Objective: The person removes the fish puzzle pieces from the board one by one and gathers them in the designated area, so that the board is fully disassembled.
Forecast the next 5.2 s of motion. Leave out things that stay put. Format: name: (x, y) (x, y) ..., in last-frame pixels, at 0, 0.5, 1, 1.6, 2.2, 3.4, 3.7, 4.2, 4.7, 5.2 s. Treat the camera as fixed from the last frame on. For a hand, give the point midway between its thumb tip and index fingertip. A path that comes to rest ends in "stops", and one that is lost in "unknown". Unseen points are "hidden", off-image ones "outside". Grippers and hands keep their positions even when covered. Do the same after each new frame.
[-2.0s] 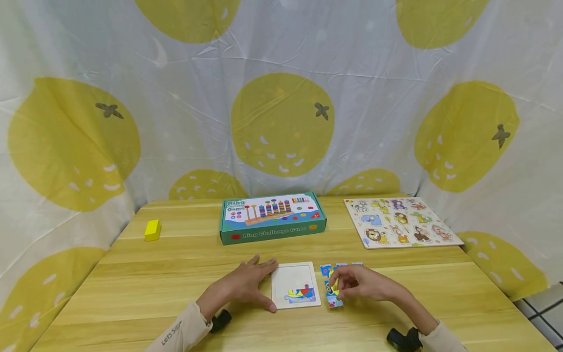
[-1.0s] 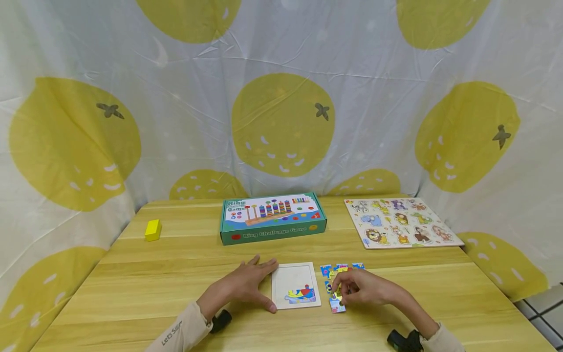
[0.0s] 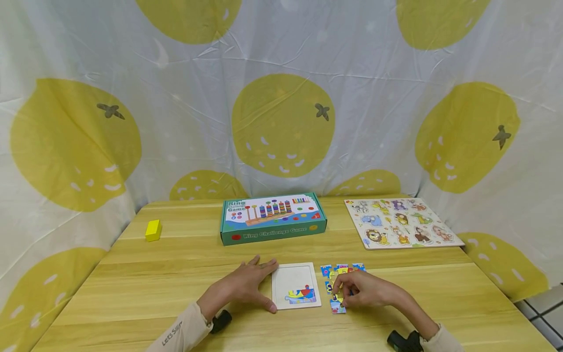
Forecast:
right hand: (334, 302) (334, 302) (334, 302) (334, 300) (332, 301) (322, 292) (306, 287) (298, 293) stops

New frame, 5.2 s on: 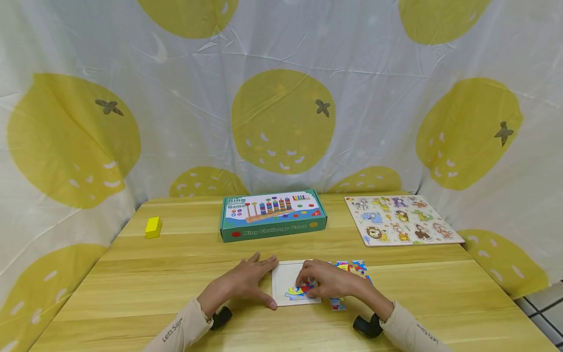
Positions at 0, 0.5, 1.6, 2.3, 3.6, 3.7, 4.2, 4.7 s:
yellow and blue edge puzzle piece: (296, 293) (295, 293) (294, 293) (294, 292) (311, 285) (316, 283) (334, 288) (349, 296)
right hand: (296, 294) (296, 295) (295, 295) (294, 294) (311, 282) (315, 281) (336, 289) (351, 295)

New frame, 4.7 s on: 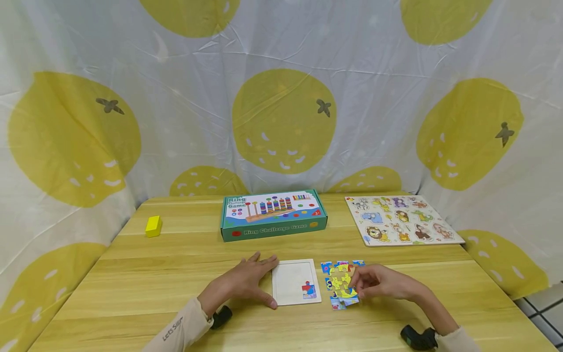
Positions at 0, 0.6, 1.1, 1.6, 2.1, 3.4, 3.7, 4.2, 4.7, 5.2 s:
right hand: (351, 294) (358, 298) (357, 300) (357, 301) (358, 300) (358, 299) (358, 300) (347, 284) (309, 279) (302, 286)

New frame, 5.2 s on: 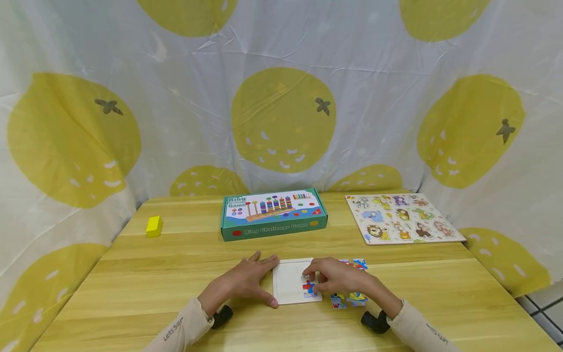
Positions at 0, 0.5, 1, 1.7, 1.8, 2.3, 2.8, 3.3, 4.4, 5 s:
red and blue corner puzzle piece: (309, 289) (309, 290) (309, 289) (306, 286) (306, 286) (306, 286) (316, 280) (337, 281) (370, 290) (373, 295)
right hand: (302, 285) (304, 287) (305, 288) (302, 289) (302, 289) (301, 289) (310, 283) (331, 283) (367, 293) (369, 296)

